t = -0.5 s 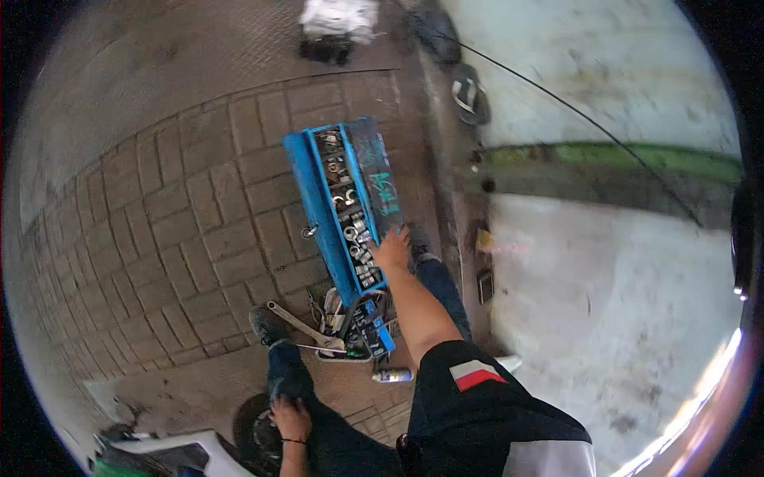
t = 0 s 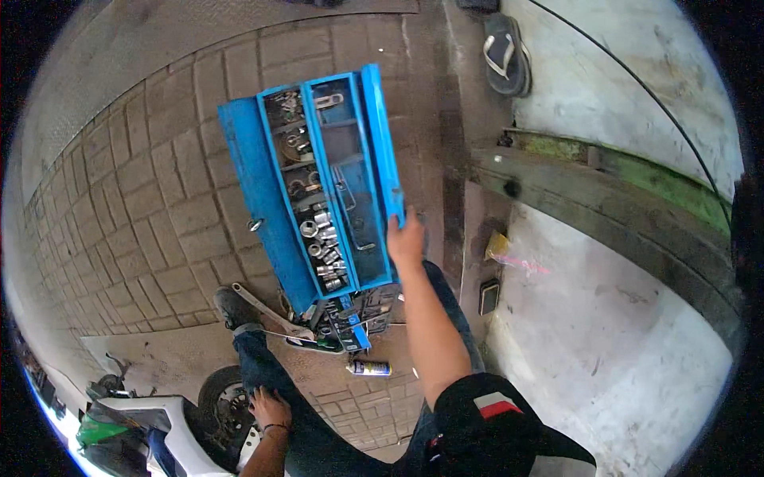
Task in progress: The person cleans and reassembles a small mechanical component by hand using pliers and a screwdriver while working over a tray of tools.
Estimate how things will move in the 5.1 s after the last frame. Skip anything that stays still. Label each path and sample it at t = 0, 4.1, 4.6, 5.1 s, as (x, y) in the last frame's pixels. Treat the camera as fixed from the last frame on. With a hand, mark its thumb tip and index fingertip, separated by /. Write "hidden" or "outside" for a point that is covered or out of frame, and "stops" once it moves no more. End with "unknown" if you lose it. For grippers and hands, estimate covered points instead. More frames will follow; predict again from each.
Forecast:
clear plastic bag with yellow and pink edges: (511, 255) outside (266, 472) (396, 393)
right hand: (393, 215)/(401, 208) outside/(254, 475) outside/(263, 465) (385, 398)/(384, 370)

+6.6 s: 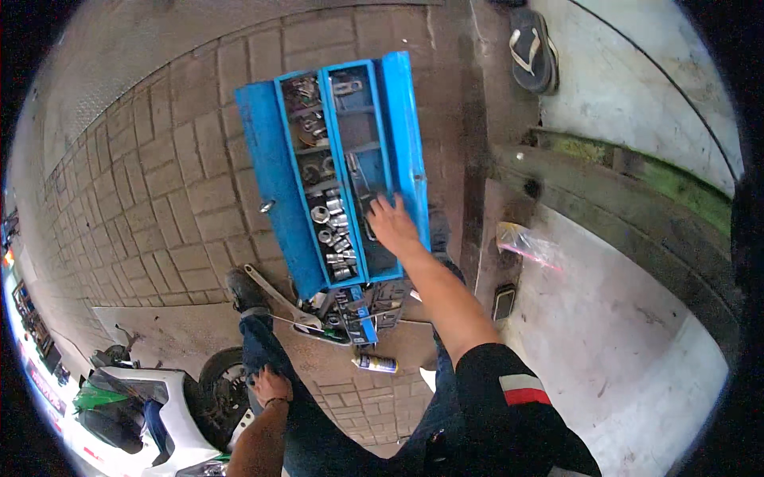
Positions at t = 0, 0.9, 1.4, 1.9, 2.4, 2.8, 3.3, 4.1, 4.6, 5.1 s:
small hex key: (361, 181) outside hidden hidden hidden hidden hidden hidden hidden hidden

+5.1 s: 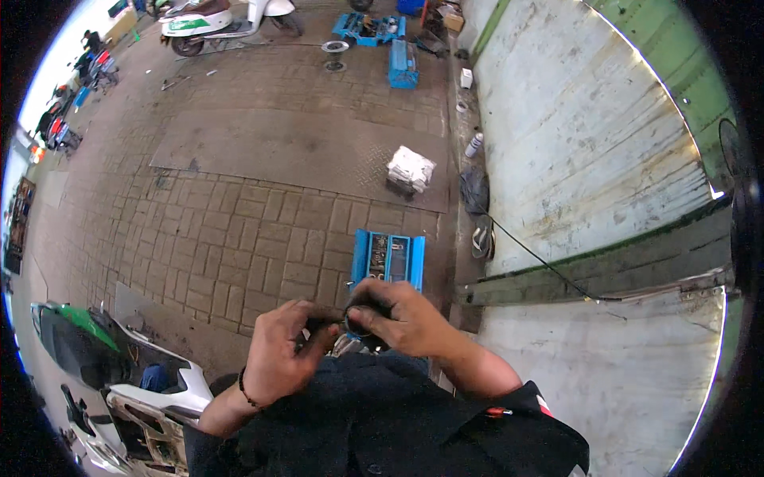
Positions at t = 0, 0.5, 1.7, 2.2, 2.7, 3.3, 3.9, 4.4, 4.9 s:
blue metal cantilever toolbox: (388, 270) (388, 270) (388, 270) (403, 260) (408, 266) (412, 270) (407, 273) (400, 273) (383, 275)
small hex key: (347, 317) hidden hidden (399, 286) (399, 286) hidden hidden hidden hidden
left hand: (331, 328)/(328, 321) (339, 343)/(337, 340) (343, 358)/(341, 359) (344, 342)/(341, 339) (351, 322)/(347, 320) (334, 305)/(336, 307) (352, 301)/(342, 306) (356, 298)/(349, 302) (331, 296)/(322, 301)
right hand: (351, 315)/(356, 312) (400, 331)/(405, 330) (394, 300)/(396, 298) (422, 287)/(435, 288) (439, 292)/(443, 295) (442, 289)/(447, 291) stops

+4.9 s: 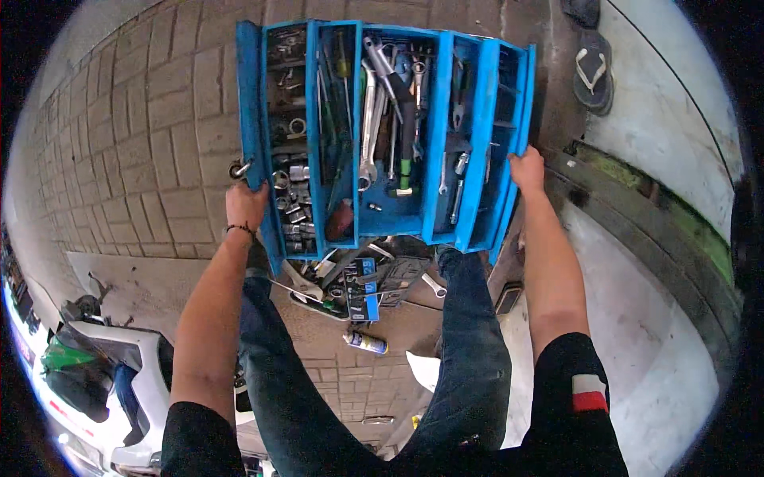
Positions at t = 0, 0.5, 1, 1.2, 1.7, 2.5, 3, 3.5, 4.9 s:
blue metal cantilever toolbox: (384, 143) (372, 141) (362, 143) (370, 144) (355, 128) (371, 170) (380, 196) stops
black and blue license plate: (362, 290) (362, 290) (362, 290) (362, 290) (362, 290) (362, 290) (362, 290) (362, 290) (366, 266)
left hand: (269, 185)/(254, 198) (263, 191)/(249, 197) (281, 191)/(270, 201) (304, 198)/(294, 207) (349, 242)/(341, 246) (170, 441)/(170, 428) (87, 416)/(107, 399) unknown
right hand: (511, 155)/(517, 149) (490, 154)/(496, 147) (447, 151)/(460, 153) (442, 152)/(457, 155) (377, 200)/(398, 177) (76, 403)/(71, 376) (45, 316)/(48, 290) (102, 349)/(102, 317) (360, 301)/(367, 305)

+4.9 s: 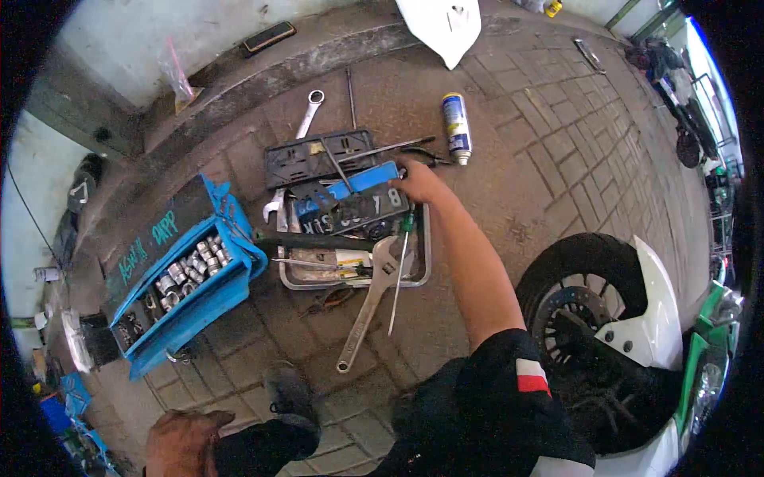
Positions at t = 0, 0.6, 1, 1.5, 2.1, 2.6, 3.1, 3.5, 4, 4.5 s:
small brass mechanical component: hidden hidden hidden hidden hidden (206, 356) (284, 357) (328, 383) (346, 414) (341, 410)
black and blue license plate: (351, 202) (457, 159) (478, 169) (455, 216) stops
yellow-handled flat screwdriver: hidden hidden hidden hidden hidden (451, 189) (424, 333) (397, 341) (427, 373) (424, 364)
left hand: (225, 445)/(228, 423) (218, 452)/(225, 433) (219, 461)/(221, 439) (197, 461)/(192, 435) (153, 462)/(145, 446) (199, 380)/(184, 336) (277, 379)/(258, 341) (304, 418)/(331, 414) (326, 429)/(322, 425) (322, 425)/(314, 419)
right hand: (393, 183)/(402, 168) (510, 138)/(507, 134) (523, 187)/(530, 179) (419, 240)/(418, 216) (354, 224)/(366, 200) (447, 273)/(425, 196) (354, 370)/(348, 336) (338, 401)/(332, 366) (361, 426)/(359, 398) (365, 419)/(353, 395)

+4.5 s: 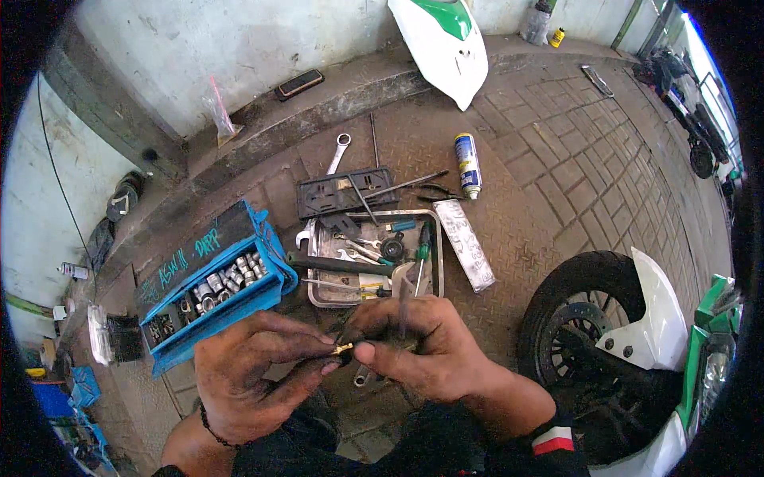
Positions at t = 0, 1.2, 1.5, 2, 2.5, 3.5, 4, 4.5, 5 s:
small brass mechanical component: (343, 348) (310, 324) (310, 325) (313, 326) (306, 314) (310, 317) (325, 331) (345, 321) (349, 328)
yellow-handled flat screwdriver: (402, 316) (349, 342) (347, 340) (343, 338) hidden hidden (355, 344) (389, 309) (394, 308)
left hand: (328, 366)/(322, 347) (298, 329)/(287, 316) (300, 329)/(289, 316) (302, 331)/(295, 325) (294, 316)/(291, 310) (298, 321)/(294, 315) (317, 338)/(311, 331) (326, 325)/(328, 309) (339, 327)/(345, 309)
right hand: (358, 353)/(353, 340) (382, 380)/(339, 311) (382, 372)/(335, 314) (374, 359)/(329, 312) (370, 346)/(328, 302) (365, 348)/(329, 301) (371, 363)/(338, 322) (364, 337)/(360, 308) (365, 338)/(367, 313)

